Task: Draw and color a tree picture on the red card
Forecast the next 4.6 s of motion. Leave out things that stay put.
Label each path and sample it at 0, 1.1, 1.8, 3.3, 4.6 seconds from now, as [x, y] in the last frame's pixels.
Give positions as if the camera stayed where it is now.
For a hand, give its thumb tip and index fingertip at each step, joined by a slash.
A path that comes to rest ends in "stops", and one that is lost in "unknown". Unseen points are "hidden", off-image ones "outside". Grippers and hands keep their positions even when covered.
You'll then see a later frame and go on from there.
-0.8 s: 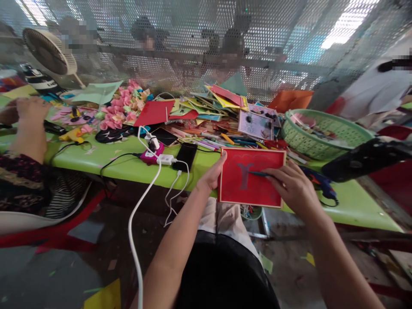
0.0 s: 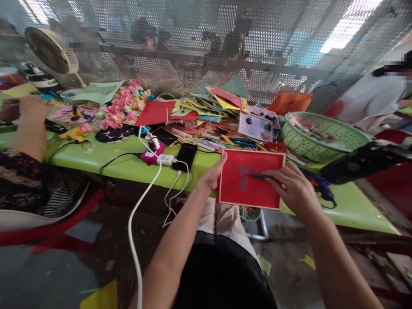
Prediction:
blue colored pencil: [259, 175] [259, 190] [258, 188] [259, 171] [260, 174]
right hand: [268, 176]/[259, 173] [266, 191]/[258, 188] [266, 191]/[258, 188] [268, 174]/[261, 171] [269, 176]/[260, 172]

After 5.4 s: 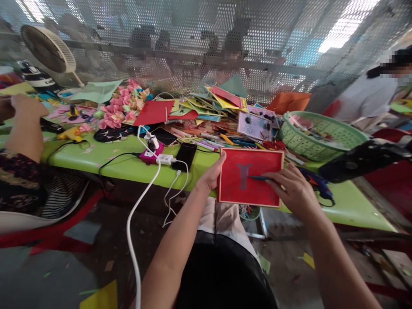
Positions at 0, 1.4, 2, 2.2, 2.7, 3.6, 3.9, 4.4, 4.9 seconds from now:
blue colored pencil: [259, 178] [259, 183] [260, 171] [259, 170] [261, 169] [259, 173] [259, 173] [260, 183] [260, 187]
right hand: [268, 178]/[260, 176] [267, 184]/[259, 181] [267, 172]/[259, 169] [267, 172]/[259, 168] [269, 172]/[261, 168] [267, 174]/[260, 171] [269, 175]/[260, 171] [267, 183]/[259, 180] [267, 187]/[259, 184]

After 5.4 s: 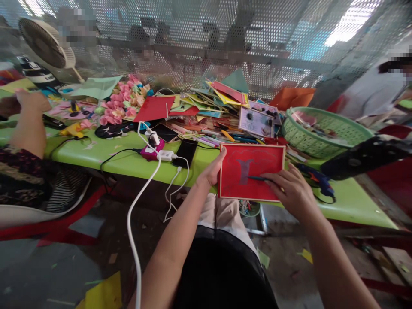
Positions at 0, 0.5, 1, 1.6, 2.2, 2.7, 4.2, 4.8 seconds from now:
blue colored pencil: [259, 179] [259, 184] [258, 186] [260, 185] [260, 174] [261, 166] [261, 167] [264, 164]
right hand: [267, 181]/[259, 178] [267, 185]/[260, 181] [267, 187]/[259, 184] [267, 187]/[259, 183] [269, 176]/[261, 173] [270, 169]/[261, 165] [269, 169]/[261, 166] [272, 167]/[265, 164]

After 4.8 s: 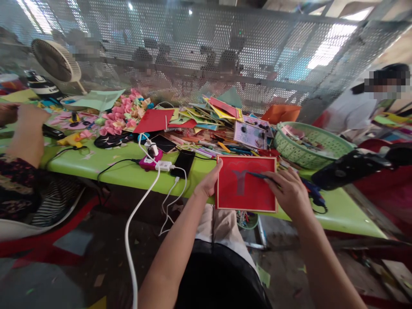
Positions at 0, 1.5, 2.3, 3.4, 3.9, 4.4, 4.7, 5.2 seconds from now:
blue colored pencil: [259, 175] [257, 180] [256, 184] [256, 190] [255, 194] [256, 193] [256, 194] [259, 178]
right hand: [266, 178]/[260, 175] [265, 180]/[257, 177] [264, 184]/[257, 182] [263, 191]/[256, 189] [264, 195]/[257, 193] [263, 195]/[256, 193] [263, 196]/[256, 193] [266, 181]/[258, 178]

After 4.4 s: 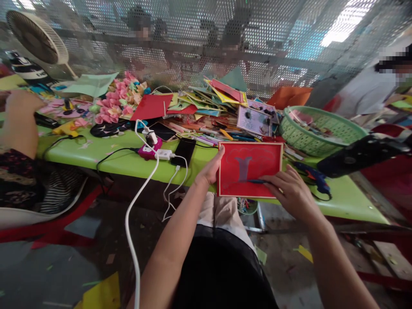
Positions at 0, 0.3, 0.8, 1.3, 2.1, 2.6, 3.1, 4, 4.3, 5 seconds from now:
blue colored pencil: [258, 181] [258, 182] [262, 166] [261, 165] [261, 165] [262, 165] [261, 170] stops
right hand: [266, 183]/[258, 180] [266, 184]/[258, 181] [270, 169]/[261, 166] [269, 167]/[260, 163] [269, 166]/[261, 163] [270, 167]/[261, 164] [269, 171]/[261, 168] stops

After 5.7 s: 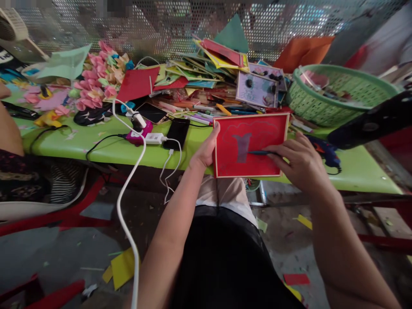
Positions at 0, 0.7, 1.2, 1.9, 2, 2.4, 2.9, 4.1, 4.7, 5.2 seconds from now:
blue colored pencil: [259, 153] [259, 161] [259, 162] [258, 162] [259, 160] [261, 154] [261, 157] [262, 144] stops
right hand: [269, 155]/[260, 153] [267, 163]/[258, 161] [266, 163]/[258, 160] [266, 162]/[258, 160] [268, 161]/[259, 158] [270, 154]/[260, 152] [270, 156]/[260, 155] [270, 144]/[261, 142] [273, 142]/[262, 139] [272, 142]/[263, 139]

